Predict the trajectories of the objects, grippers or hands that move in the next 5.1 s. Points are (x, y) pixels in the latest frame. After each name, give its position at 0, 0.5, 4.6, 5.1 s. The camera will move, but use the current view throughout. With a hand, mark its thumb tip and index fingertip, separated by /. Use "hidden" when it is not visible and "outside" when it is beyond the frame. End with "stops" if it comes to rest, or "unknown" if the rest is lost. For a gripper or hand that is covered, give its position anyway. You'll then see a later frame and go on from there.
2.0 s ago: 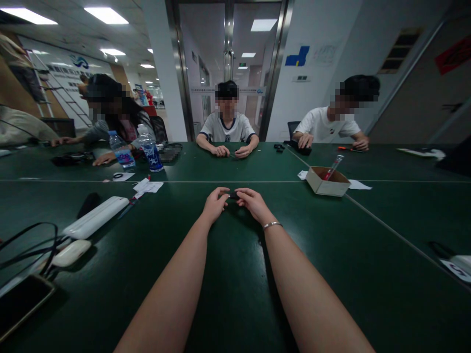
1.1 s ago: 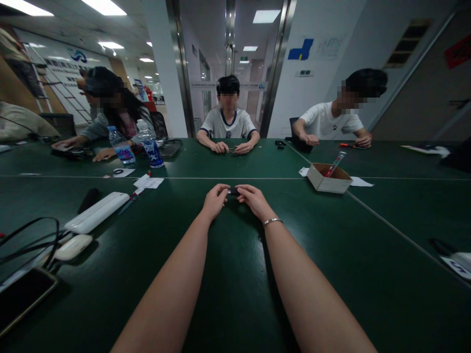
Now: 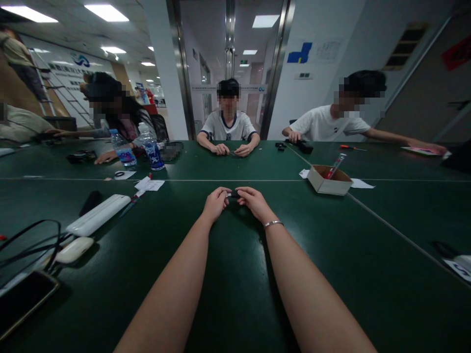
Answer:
left hand: (225, 193)/(231, 192) (224, 190)/(227, 190) (236, 198)/(236, 195) (236, 198)/(236, 194)

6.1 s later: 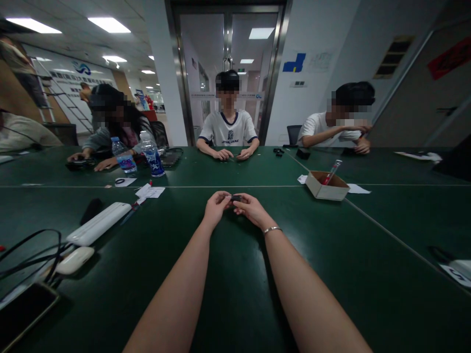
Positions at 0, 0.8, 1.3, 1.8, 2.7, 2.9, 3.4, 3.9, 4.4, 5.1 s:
right hand: (230, 203)/(232, 198) (238, 199)/(235, 197) stops

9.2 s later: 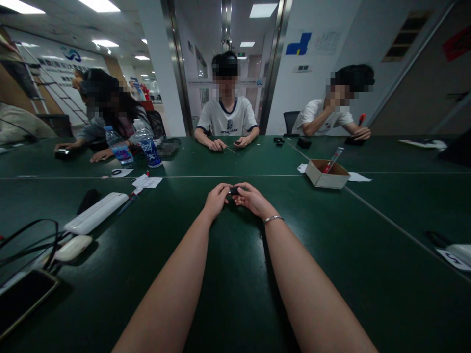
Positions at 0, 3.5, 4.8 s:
small black USB drive: (234, 190) (252, 204) (230, 191)
left hand: (228, 188)/(233, 189) (156, 226)/(159, 216) (224, 189)/(222, 187)
right hand: (234, 188)/(236, 187) (249, 212)/(246, 206) (232, 190)/(231, 185)

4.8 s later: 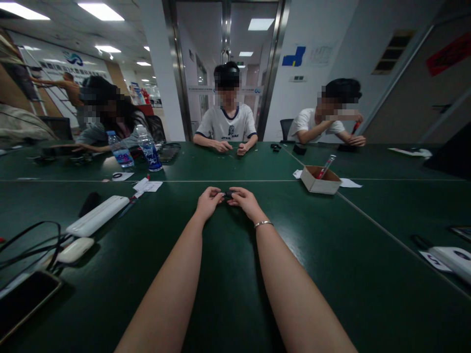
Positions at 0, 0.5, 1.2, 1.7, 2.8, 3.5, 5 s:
left hand: (223, 193)/(220, 191) (223, 191)/(221, 193) (221, 188)/(218, 198) (219, 187)/(219, 199) (224, 189)/(219, 197) (226, 193)/(222, 193) (218, 186)/(218, 201)

